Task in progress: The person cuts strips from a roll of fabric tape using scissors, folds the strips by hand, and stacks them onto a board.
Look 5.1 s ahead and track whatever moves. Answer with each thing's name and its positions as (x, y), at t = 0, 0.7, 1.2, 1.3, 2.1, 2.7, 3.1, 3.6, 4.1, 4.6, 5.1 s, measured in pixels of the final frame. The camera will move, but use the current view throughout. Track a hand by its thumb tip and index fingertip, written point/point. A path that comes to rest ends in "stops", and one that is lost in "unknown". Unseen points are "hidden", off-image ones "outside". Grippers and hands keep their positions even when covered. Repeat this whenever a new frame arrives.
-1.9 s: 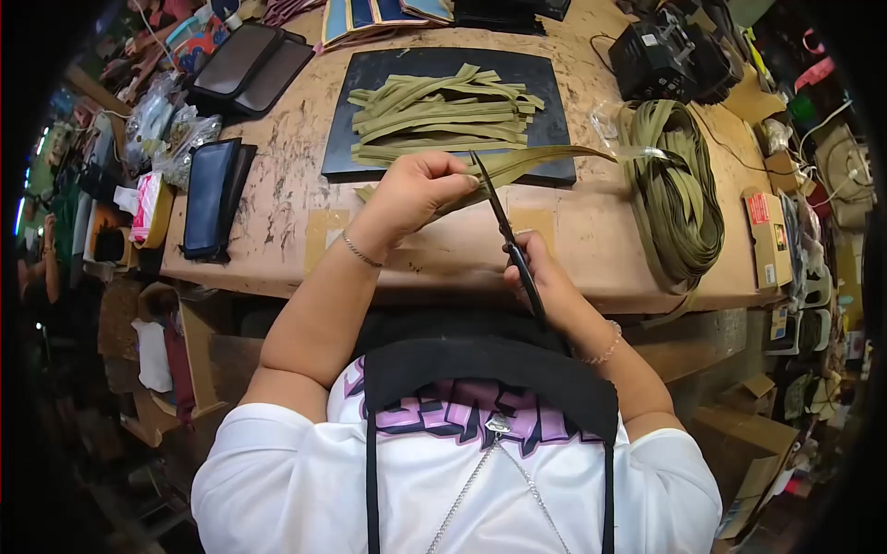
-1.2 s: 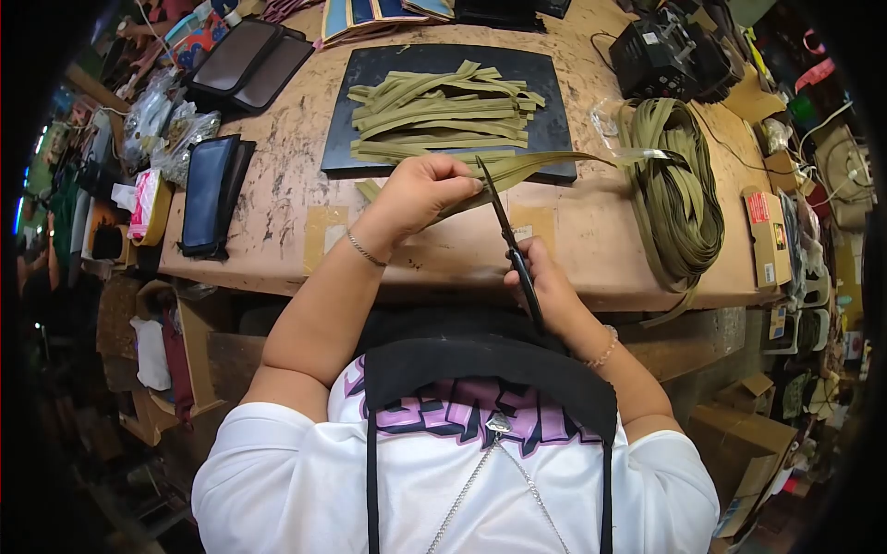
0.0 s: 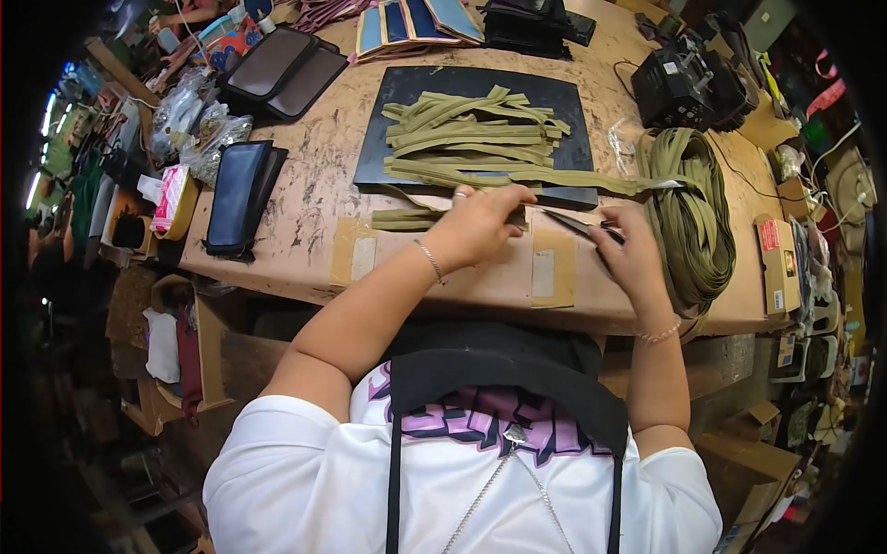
olive fabric strip: (405, 215) (453, 219) (453, 219) (453, 219) (453, 219) (453, 219) (453, 219) (456, 219) (477, 215) (480, 201) (481, 161)
olive fabric strip: (416, 224) (484, 265) (453, 261) (454, 258) (451, 262) (468, 302) (482, 153) (482, 153) (482, 153) hidden hidden
left hand: (517, 229)/(529, 200) (423, 257)/(426, 240) (426, 312)/(430, 277) (430, 313)/(432, 276) (423, 316)/(431, 274) (418, 312)/(435, 294) (420, 160)/(443, 120) (394, 224)/(389, 209) (421, 203)/(421, 195) (421, 190)/(420, 180) (430, 140)/(425, 136)
right hand: (597, 234)/(609, 214) (550, 271)/(548, 265) (533, 288)/(527, 266) (528, 286)/(527, 261) (523, 300)/(530, 263) (530, 301)/(530, 289) (561, 162)/(566, 138) (576, 204)/(582, 196) (529, 212)/(531, 194) (546, 199)/(539, 191) (543, 152)/(541, 140)

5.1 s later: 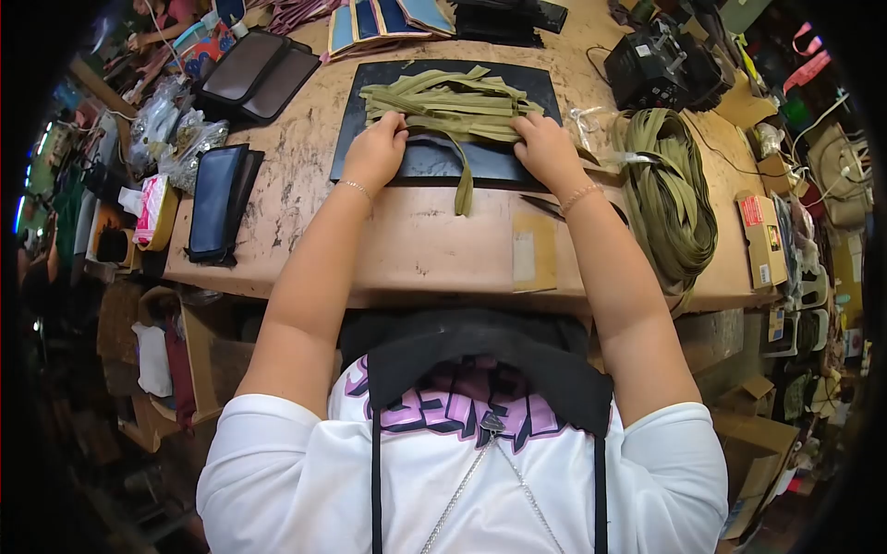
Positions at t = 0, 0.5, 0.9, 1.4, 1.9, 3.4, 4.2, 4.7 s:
black-handled scissors: (554, 209) (554, 209) (554, 209) (554, 209) (554, 209) (554, 209) (519, 288) (518, 276)
olive fabric strip: (455, 150) (452, 171) (489, 228) (490, 247) (447, 184) (377, 213) (440, 190) (441, 196)
left hand: (404, 132)/(398, 128) (410, 181)/(411, 167) (485, 203)/(485, 186) (490, 204)/(490, 192) (369, 136)/(376, 132) (477, 243)/(467, 240) (441, 179)/(443, 181) (443, 185)/(442, 188)
right hand: (517, 137)/(514, 126) (497, 234)/(472, 230) (495, 242)/(475, 231) (487, 249)/(473, 244) (498, 246)/(501, 237) (540, 231)/(543, 211) (549, 333)/(520, 308) (510, 310)/(504, 294)

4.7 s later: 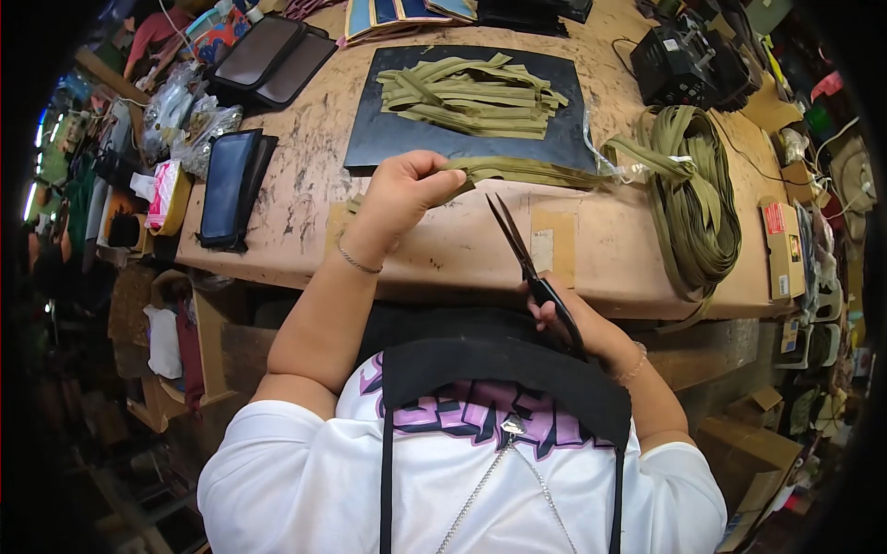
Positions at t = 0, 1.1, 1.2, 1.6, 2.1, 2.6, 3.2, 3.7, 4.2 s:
black-handled scissors: (535, 281) (551, 242) (578, 248) (586, 245) stops
olive fabric strip: (457, 188) (365, 225) (363, 228) (398, 230) (458, 132) (455, 128) (505, 252) stops
olive fabric strip: hidden (355, 238) (354, 242) (391, 242) (464, 138) (465, 129) stops
left hand: (460, 177)/(459, 179) (471, 210)/(470, 216) (467, 223)/(466, 223) (500, 268)/(522, 213) (396, 146)/(393, 129) (386, 146)/(382, 128) (497, 229)/(507, 219) (511, 226)/(512, 202) (508, 225)/(504, 204)
right hand: (525, 310)/(520, 292) (564, 273)/(569, 255) (598, 267)/(600, 239) (508, 280)/(495, 241) (545, 152)/(542, 124) (475, 280)/(463, 271) (523, 249)/(509, 232) (509, 259)/(516, 253) (505, 264)/(513, 261)

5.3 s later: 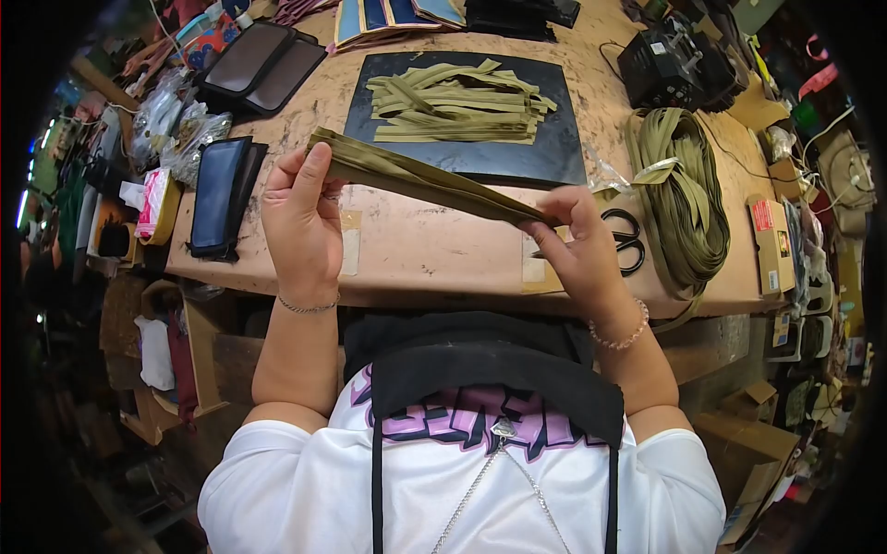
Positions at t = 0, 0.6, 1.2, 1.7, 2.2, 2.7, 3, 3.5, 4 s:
black-handled scissors: (619, 244) (619, 244) (619, 244) (590, 246) (575, 275) (557, 268) (553, 260) (574, 247) (623, 254)
olive fabric strip: (427, 181) (414, 179) (390, 230) (393, 205) (478, 198) (491, 214) (397, 220) (377, 227) (465, 238)
olive fabric strip: hidden hidden hidden hidden hidden hidden hidden (488, 217) (485, 238)
left hand: (312, 157)/(313, 150) (294, 156)/(294, 150) (502, 243)/(507, 221) (483, 212)/(480, 213) (489, 183)/(487, 187) (506, 196)/(505, 200) (511, 198)/(510, 201) (490, 221)/(487, 221) (477, 252)/(492, 207)
right hand: (526, 226)/(536, 208) (528, 221)/(535, 214) (510, 239)/(515, 230) (613, 237)/(605, 215) (576, 303)/(584, 276) (534, 300)/(530, 269) (527, 286)/(537, 269) (570, 269)/(581, 245) (515, 244)/(501, 225)

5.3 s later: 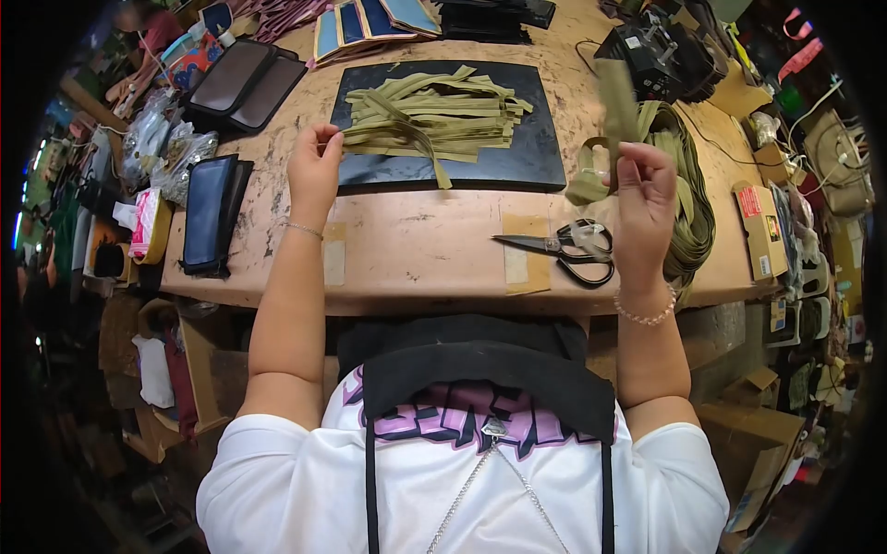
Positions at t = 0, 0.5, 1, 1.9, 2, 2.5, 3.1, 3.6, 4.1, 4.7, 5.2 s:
black-handled scissors: (565, 249) (565, 249) (565, 249) (565, 249) (565, 249) (565, 249) (565, 249) (565, 249) (564, 246) (538, 267) (517, 258)
olive fabric strip: (413, 134) (419, 134) (496, 238) (494, 249) (494, 249) (400, 179) (384, 200) (391, 240) (386, 280) (408, 271) (406, 278)
left hand: (339, 134)/(338, 129) (352, 125)/(347, 118) (476, 218)/(492, 203) (493, 204)/(490, 201) (491, 204)/(491, 202) (286, 157)/(300, 152) (285, 169)/(279, 156) (480, 265)/(481, 246) (453, 201)/(452, 204) (466, 197)/(463, 200) (468, 203)/(467, 205)
right hand: (611, 162)/(608, 152) (544, 220)/(532, 195) (518, 226)/(500, 204) (488, 251)/(495, 249) (488, 254)/(496, 253) (509, 223)/(523, 222) (487, 231)/(490, 227) (497, 259)/(500, 248) (592, 267)/(588, 245) (513, 298)/(522, 280) (507, 286)/(515, 276)

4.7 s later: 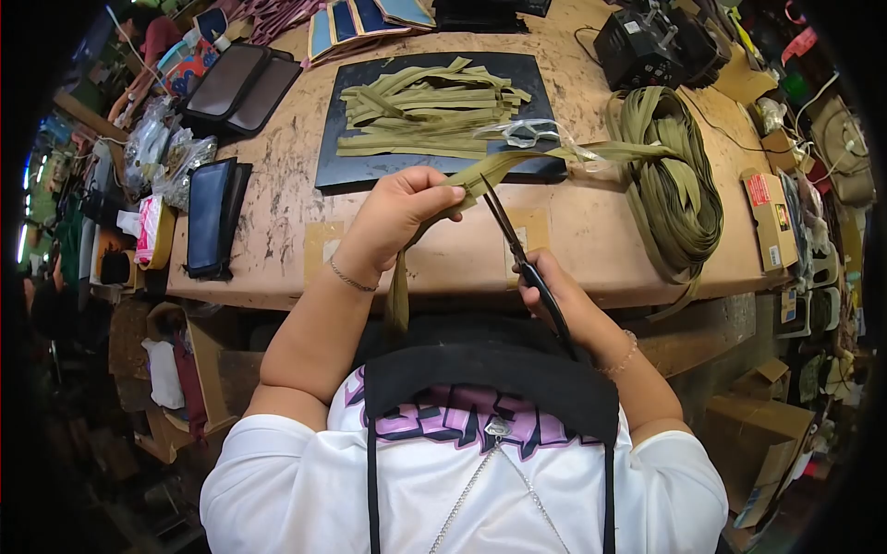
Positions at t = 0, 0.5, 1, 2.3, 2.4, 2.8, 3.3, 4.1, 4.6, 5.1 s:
black-handled scissors: (525, 266) (504, 257) (554, 227) (560, 224) stops
roll of olive fabric tape: (669, 177) (668, 176) (667, 174) (663, 171) (662, 171) (661, 170) (654, 172) (648, 169) (646, 173) (662, 175)
olive fabric strip: (401, 270) (399, 277) (410, 218) (396, 132) (412, 148) (458, 203) (468, 224) (371, 183) (370, 190) (382, 216)
olive fabric strip: hidden hidden (445, 232) (418, 144) stops
left hand: (458, 192)/(455, 196) (460, 198)/(460, 201) (451, 235)/(454, 225) (355, 134)/(356, 129) (389, 170)/(393, 162) (456, 198)/(467, 186) (459, 200)/(461, 189) (253, 160)/(261, 152) (267, 165)/(271, 159) (475, 256)/(479, 234)
right hand: (510, 295)/(521, 275) (505, 282)/(514, 271) (579, 246)/(585, 227) (531, 208)/(513, 188) (520, 209)/(517, 174) (480, 233)/(473, 222) (464, 251)/(481, 250) (497, 222)/(514, 225) (487, 233)/(489, 224) (493, 245)/(496, 243)

